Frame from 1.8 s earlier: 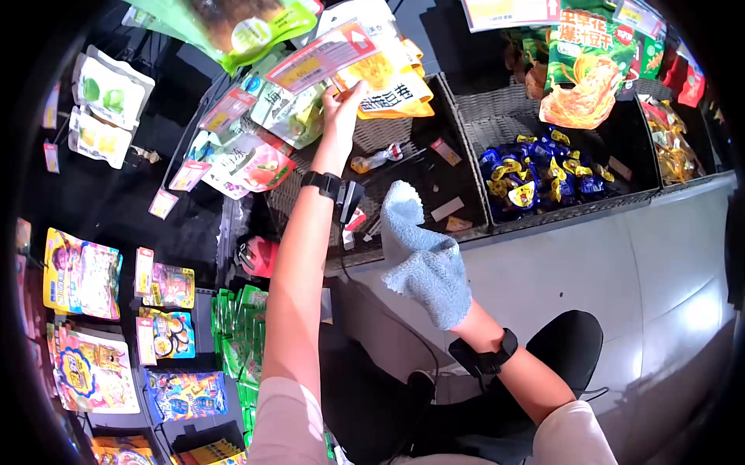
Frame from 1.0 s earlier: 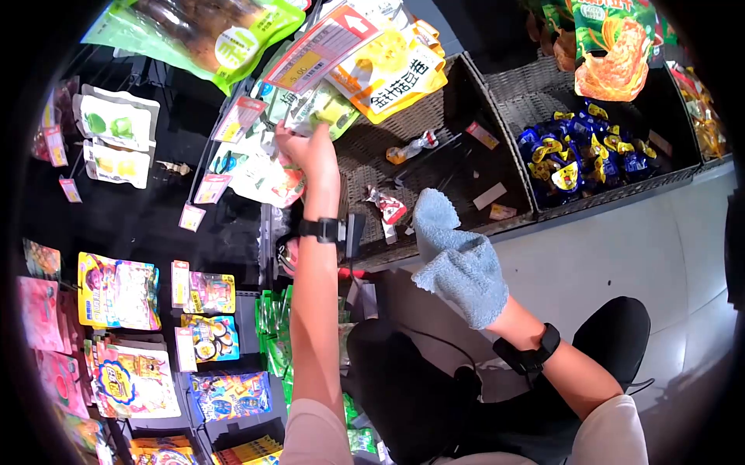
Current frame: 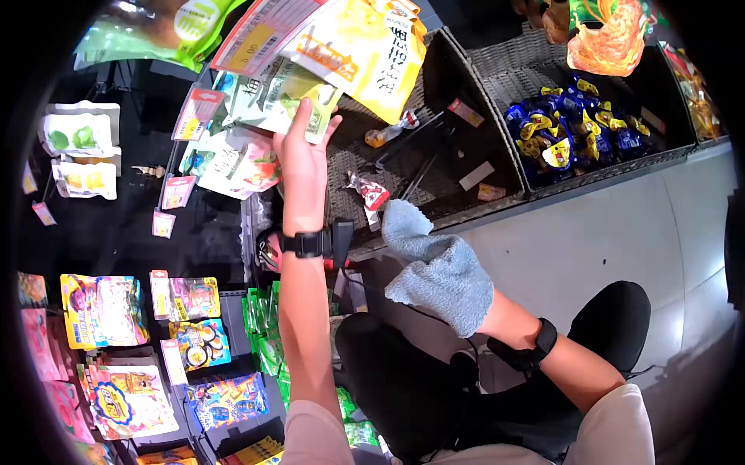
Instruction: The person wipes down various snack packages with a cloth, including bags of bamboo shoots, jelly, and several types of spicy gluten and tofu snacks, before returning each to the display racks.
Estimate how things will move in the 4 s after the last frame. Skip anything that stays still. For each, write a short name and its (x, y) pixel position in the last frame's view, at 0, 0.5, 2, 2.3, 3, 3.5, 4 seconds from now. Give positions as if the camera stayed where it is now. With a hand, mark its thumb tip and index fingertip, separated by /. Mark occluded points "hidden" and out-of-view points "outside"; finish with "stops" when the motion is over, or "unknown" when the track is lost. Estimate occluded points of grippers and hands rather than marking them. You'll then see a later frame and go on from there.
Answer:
blue cleaning cloth: (438, 272) (452, 247) (471, 248) (447, 273) (451, 252) (436, 261) (431, 262)
green and white plum jelly pouch: (285, 100) (312, 145) (422, 205) (405, 206) (409, 224) (393, 225) (379, 232)
left hand: (307, 99)/(307, 90) (323, 183)/(316, 157) (421, 236)/(401, 214) (419, 247)/(420, 222) (407, 240)/(425, 235) (399, 249)/(422, 239) (378, 255)/(397, 237)
right hand: (402, 282)/(397, 256) (423, 248)/(416, 244) (458, 242)/(448, 245) (425, 303)/(419, 291) (430, 282)/(430, 267) (419, 303)/(413, 278) (413, 312)/(409, 294)

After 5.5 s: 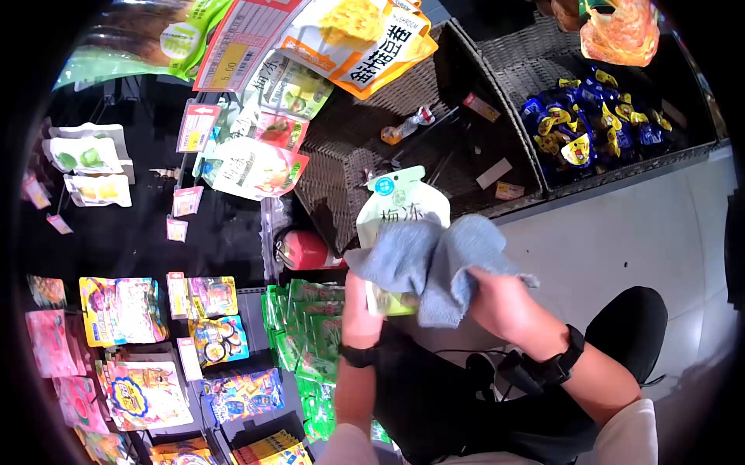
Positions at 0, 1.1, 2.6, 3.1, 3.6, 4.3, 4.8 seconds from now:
blue cleaning cloth: (440, 263) (446, 240) (474, 341) (460, 337) hidden hidden hidden
green and white plum jelly pouch: (402, 223) (271, 154) (295, 91) (295, 91) (295, 91) hidden hidden
left hand: (389, 261)/(385, 233) (242, 146)/(255, 129) (393, 382)/(407, 360) (368, 456)/(399, 451) unknown
right hand: (460, 253)/(441, 243) (466, 208)/(427, 203) (505, 393)/(493, 353) (501, 409)/(485, 377) unknown

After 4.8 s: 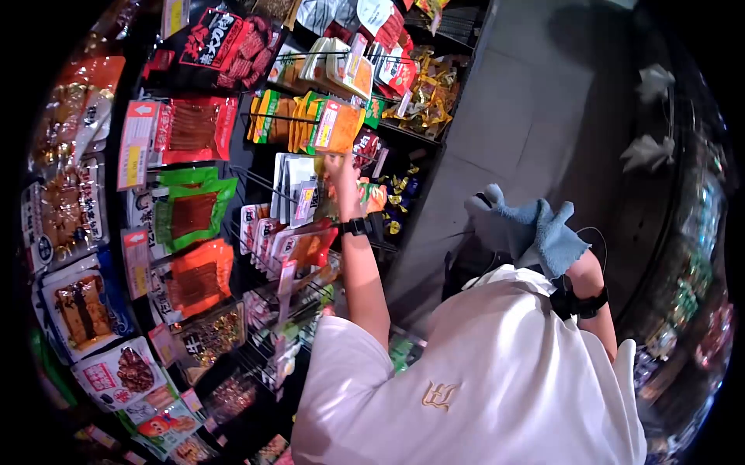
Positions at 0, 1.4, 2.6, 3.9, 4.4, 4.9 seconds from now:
blue cleaning cloth: (531, 232) (555, 92) (481, 192) (442, 241) (446, 261) (451, 285)
orange enoki mushroom packet with green band: (338, 126) (361, 124) (420, 246) (372, 321) (402, 328) (411, 338)
left hand: (344, 144)/(325, 149) (354, 130)/(359, 135) (440, 250)/(438, 234) (399, 289)/(396, 281) (433, 300)/(428, 295) (465, 312)/(457, 309)
right hand: (545, 236)/(534, 226) (566, 103)/(553, 70) (482, 216)/(458, 209) (463, 263)/(438, 269) (454, 284)/(422, 280) (469, 312)/(402, 273)

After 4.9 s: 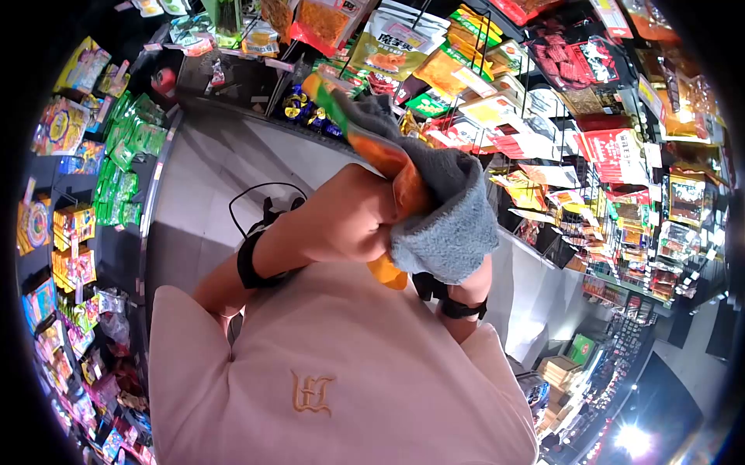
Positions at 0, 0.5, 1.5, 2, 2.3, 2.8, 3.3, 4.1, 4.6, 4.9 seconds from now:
blue cleaning cloth: (442, 207) (448, 203) (472, 197) (496, 182) (502, 180) (513, 178) (382, 163) (453, 210) (466, 198) (496, 181)
orange enoki mushroom packet with green band: (384, 165) (378, 194) (407, 154) (438, 140) (435, 146) (412, 147) (429, 75) (429, 149) (527, 145) (524, 184)
left hand: (401, 225)/(415, 216) (410, 253)/(446, 235) (415, 188)/(428, 160) (422, 168)/(423, 170) (422, 182)/(428, 176) (396, 147)/(401, 145) (364, 127)/(379, 115) (343, 130)/(354, 112) (424, 108)/(404, 112) (449, 152)/(441, 139)
right hand: (393, 228)/(448, 155) (404, 232)/(447, 177) (439, 174)/(455, 152) (458, 171)/(480, 151) (483, 181)/(485, 153) (492, 167)/(486, 153) (379, 200)/(391, 161) (411, 196)/(430, 152) (463, 192)/(465, 172) (488, 173)/(493, 168)

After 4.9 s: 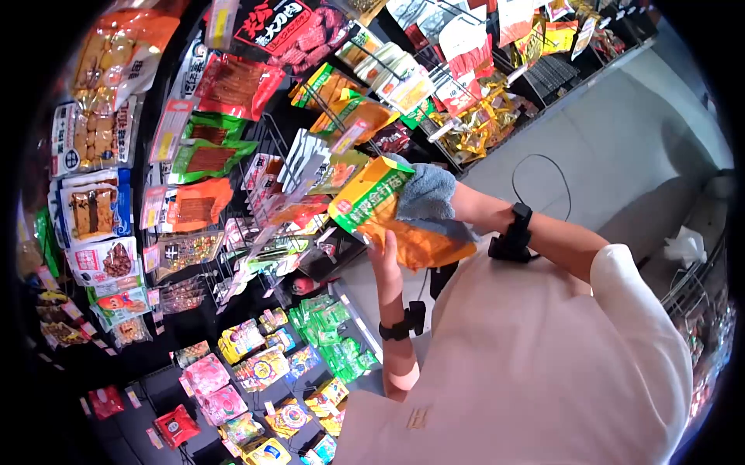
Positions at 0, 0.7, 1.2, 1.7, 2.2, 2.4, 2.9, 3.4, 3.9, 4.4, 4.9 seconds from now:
blue cleaning cloth: (427, 195) (396, 146) (393, 144) (386, 134) (386, 129) (394, 119) (501, 127) (586, 121) (599, 121) (597, 100) (593, 102)
orange enoki mushroom packet with green band: (398, 216) (369, 153) (352, 146) (353, 137) (354, 134) (358, 128) (385, 120) stops
white and red spicy gluten packet: (466, 46) (466, 46) (466, 46) (466, 46) (466, 46) (466, 46) (466, 46) (469, 44) (491, 60) (542, 60) (503, 70)
left hand: (387, 225)/(383, 212) (359, 163)/(365, 160) (353, 161)/(356, 157) (348, 153)/(356, 150) (348, 151)/(353, 151) (351, 152)/(349, 152) (459, 144)/(454, 135) (467, 44)/(448, 49) (486, 50)/(482, 54) (541, 58)/(548, 64) (467, 41)/(481, 43)
right hand: (410, 209)/(406, 200) (381, 147)/(379, 146) (366, 149)/(375, 132) (366, 135)/(373, 133) (369, 136)/(369, 132) (376, 120)/(372, 115) (486, 133)/(481, 130) (579, 121)/(569, 113) (597, 118)/(588, 109) (586, 131)/(579, 107) (574, 95)/(566, 77)

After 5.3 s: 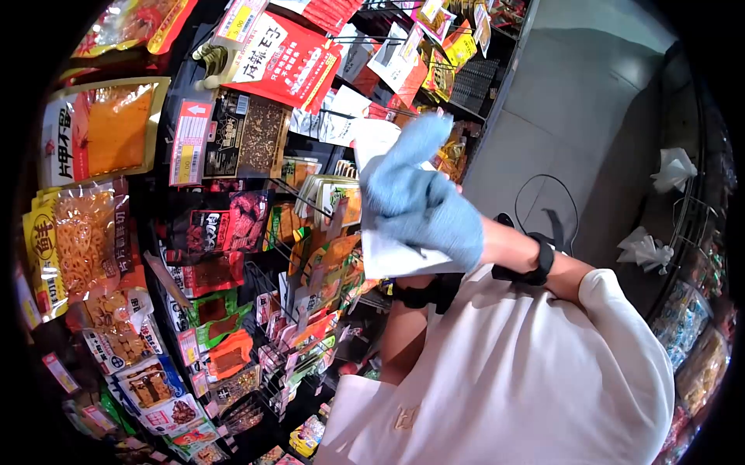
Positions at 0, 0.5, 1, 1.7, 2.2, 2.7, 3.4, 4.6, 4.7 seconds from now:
blue cleaning cloth: (421, 198) (412, 238) (452, 277) (478, 211) (427, 242) (406, 238) (456, 204) (475, 181) (493, 162)
white and red spicy gluten packet: (398, 221) (374, 270) (384, 282) (398, 260) (372, 178) (343, 208) (381, 222) (395, 199) (402, 201)
left hand: (411, 221)/(430, 210) (397, 279)/(419, 268) (384, 250)/(405, 235) (397, 292)/(419, 273) (406, 238)/(404, 211) (385, 246)/(375, 233) (402, 245)/(387, 232) (403, 218)/(397, 214) (405, 210)/(406, 207)
right hand: (401, 225)/(398, 195) (393, 263)/(385, 242) (451, 293)/(433, 292) (530, 156)/(501, 174) (439, 281)/(409, 252) (412, 273)/(383, 258) (464, 177)/(428, 177) (483, 176)/(466, 167) (511, 144)/(492, 131)

